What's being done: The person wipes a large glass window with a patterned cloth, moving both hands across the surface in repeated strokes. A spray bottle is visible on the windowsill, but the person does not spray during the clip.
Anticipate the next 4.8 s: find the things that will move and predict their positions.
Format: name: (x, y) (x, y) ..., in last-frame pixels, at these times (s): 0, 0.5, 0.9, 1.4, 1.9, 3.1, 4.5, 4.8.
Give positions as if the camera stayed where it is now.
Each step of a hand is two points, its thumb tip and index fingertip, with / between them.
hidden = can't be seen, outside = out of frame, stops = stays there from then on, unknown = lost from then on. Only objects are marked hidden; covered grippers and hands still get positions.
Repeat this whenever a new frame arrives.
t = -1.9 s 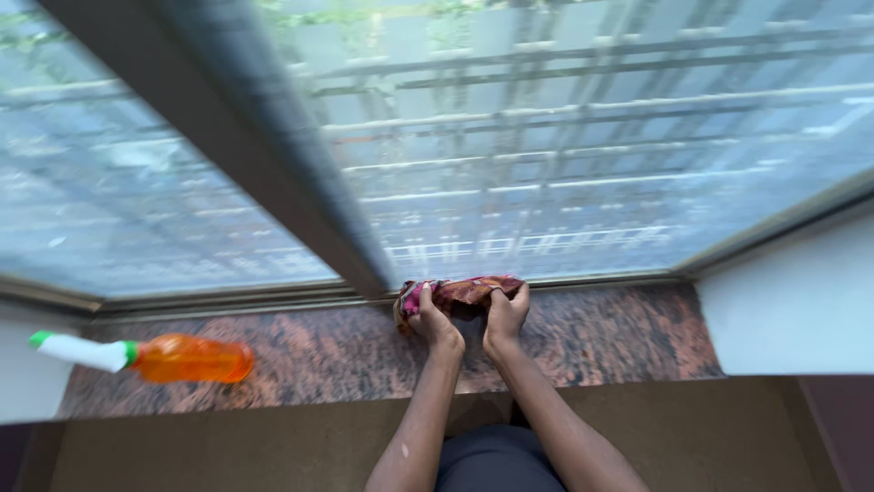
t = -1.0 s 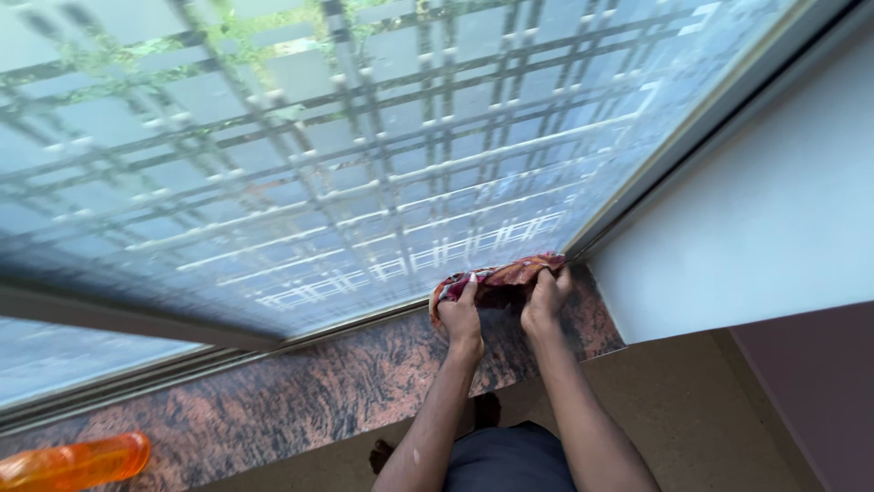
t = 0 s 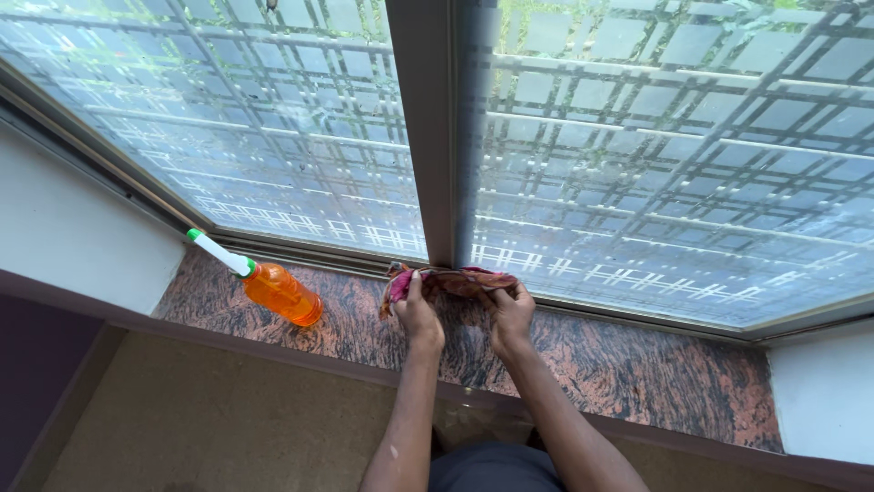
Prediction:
pink and orange patterned cloth: (451, 284) (553, 297) (705, 332) (667, 319) (498, 291) (731, 317) (504, 262) (653, 288)
left hand: (417, 275)/(419, 274) (520, 280)/(524, 281) (675, 319)/(671, 318) (630, 303)/(631, 303) (458, 280)/(462, 278) (704, 302)/(709, 303) (476, 254)/(476, 252) (631, 283)/(626, 279)
right hand: (493, 283)/(497, 277) (609, 299)/(612, 296) (768, 350)/(784, 347) (735, 329)/(742, 329) (549, 289)/(557, 286) (797, 328)/(809, 324) (543, 265)/(569, 250) (690, 288)/(722, 282)

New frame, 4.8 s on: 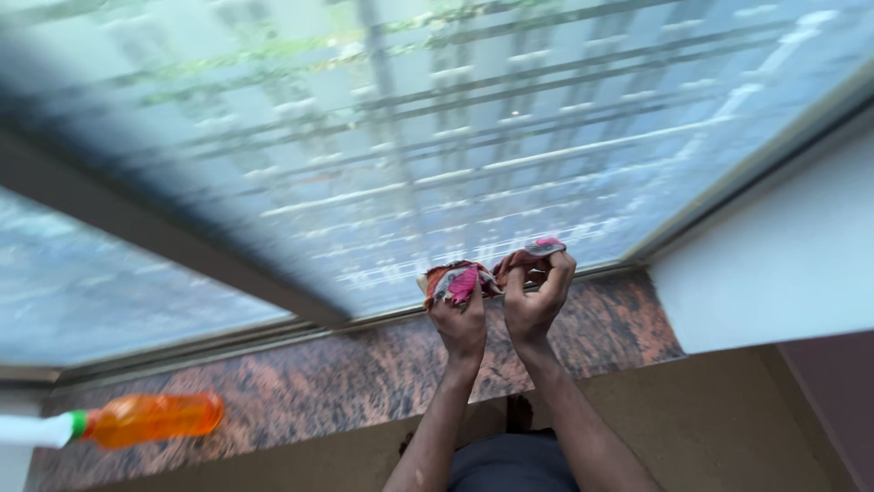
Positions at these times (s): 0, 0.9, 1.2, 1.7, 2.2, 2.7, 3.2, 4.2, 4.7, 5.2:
pink and orange patterned cloth: (492, 275) (549, 277) (441, 288) (340, 295) (503, 274) (598, 278) (450, 283) (406, 293) (542, 268) (541, 277)
left hand: (472, 277)/(468, 274) (525, 281)/(516, 276) (415, 289)/(411, 291) (331, 297)/(311, 292) (484, 282)/(476, 266) (575, 289)/(570, 276) (430, 287)/(422, 276) (391, 295)/(382, 286) (539, 278)/(536, 266) (518, 288)/(521, 270)
right hand: (521, 263)/(540, 250) (574, 266)/(599, 248) (465, 276)/(486, 258) (363, 296)/(368, 280) (531, 266)/(553, 254) (641, 267)/(656, 258) (475, 275)/(491, 261) (431, 286)/(437, 279) (555, 266)/(568, 262) (579, 271)/(591, 263)

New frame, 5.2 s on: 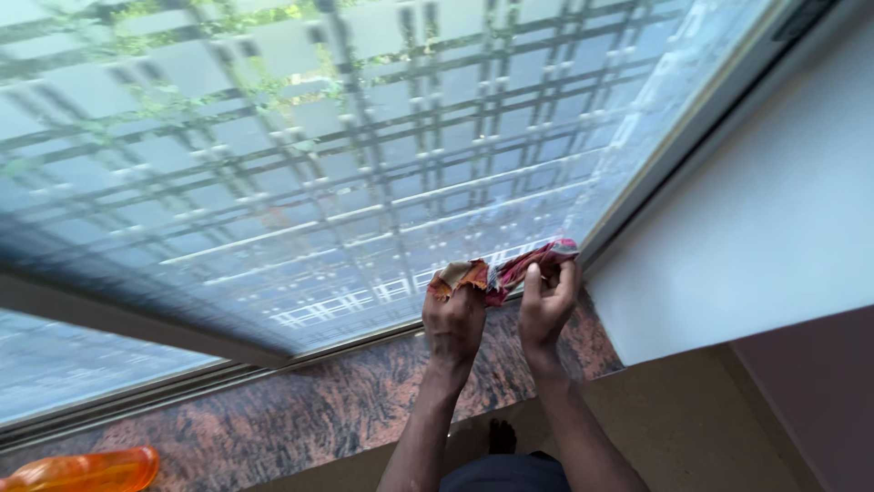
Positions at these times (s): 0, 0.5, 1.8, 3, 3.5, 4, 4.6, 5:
pink and orange patterned cloth: (498, 275) (327, 311) (553, 247) (273, 331) (425, 284) (567, 264) (466, 264) (289, 313)
left hand: (476, 287)/(477, 269) (307, 315)/(296, 306) (571, 267)/(569, 240) (283, 337)/(277, 326) (422, 298)/(418, 283) (570, 282)/(567, 264) (459, 285)/(444, 264) (284, 318)/(268, 311)
right hand: (535, 267)/(546, 258) (366, 292)/(372, 287) (570, 248)/(591, 233) (292, 340)/(294, 313) (439, 283)/(454, 266) (591, 257)/(601, 248) (482, 259)/(507, 239) (310, 308)/(315, 288)

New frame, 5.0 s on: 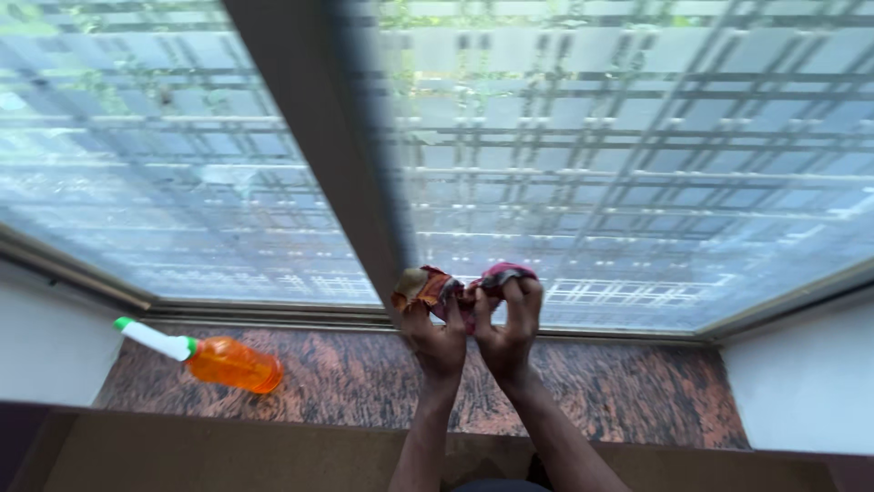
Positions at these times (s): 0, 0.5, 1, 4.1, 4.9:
pink and orange patterned cloth: (462, 290) (501, 287) (712, 306) hidden hidden
left hand: (452, 292)/(440, 282) (498, 294)/(487, 280) (702, 322)/(702, 310) unknown
right hand: (483, 291)/(498, 275) (520, 291)/(533, 277) (724, 314)/(754, 306) unknown

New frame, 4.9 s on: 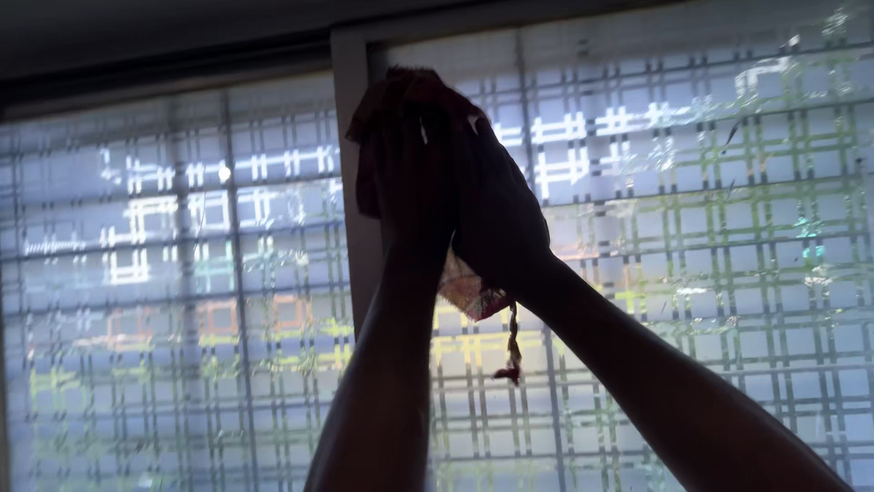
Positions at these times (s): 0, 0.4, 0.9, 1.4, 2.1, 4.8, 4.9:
pink and orange patterned cloth: (444, 178) (474, 132) (617, 87) (627, 82) (551, 99) (547, 168) (554, 146)
left hand: (453, 136)/(421, 99) (472, 100)/(451, 62) (627, 46)/outside (620, 25)/outside (520, 40)/(501, 19) (544, 120)/(522, 83) (557, 135)/(533, 92)
right hand: (463, 181)/(453, 112) (487, 127)/(480, 78) (635, 88)/(637, 46) (621, 57)/outside (536, 69)/(534, 7) (542, 139)/(548, 116) (537, 156)/(542, 92)

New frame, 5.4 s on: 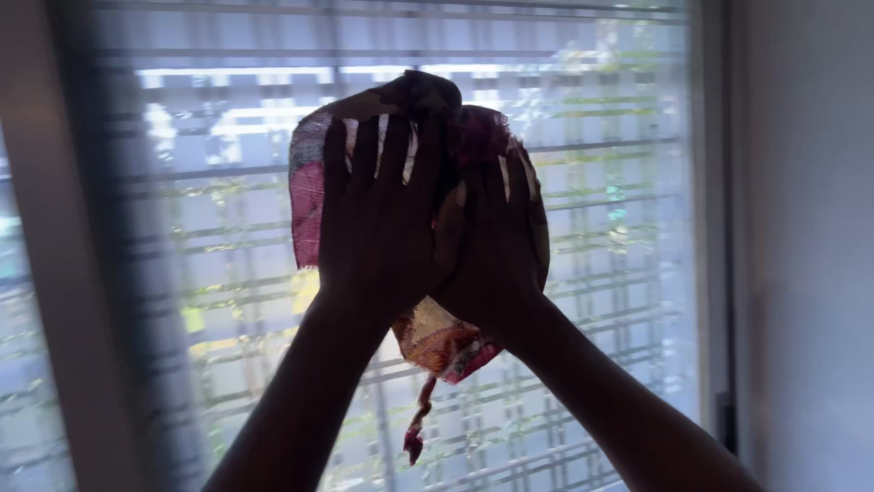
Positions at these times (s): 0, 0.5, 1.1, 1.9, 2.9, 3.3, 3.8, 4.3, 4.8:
pink and orange patterned cloth: (430, 219) (541, 311) (453, 374) (656, 423) outside outside outside outside outside
left hand: (459, 193)/(428, 118) (565, 304)/(538, 233) (455, 348)/(430, 307) (739, 451)/(697, 389) outside outside outside outside outside
right hand: (419, 224)/(455, 141) (519, 303)/(572, 259) (396, 400)/(435, 316) (686, 414)/(658, 380) outside/(632, 490) outside outside outside outside

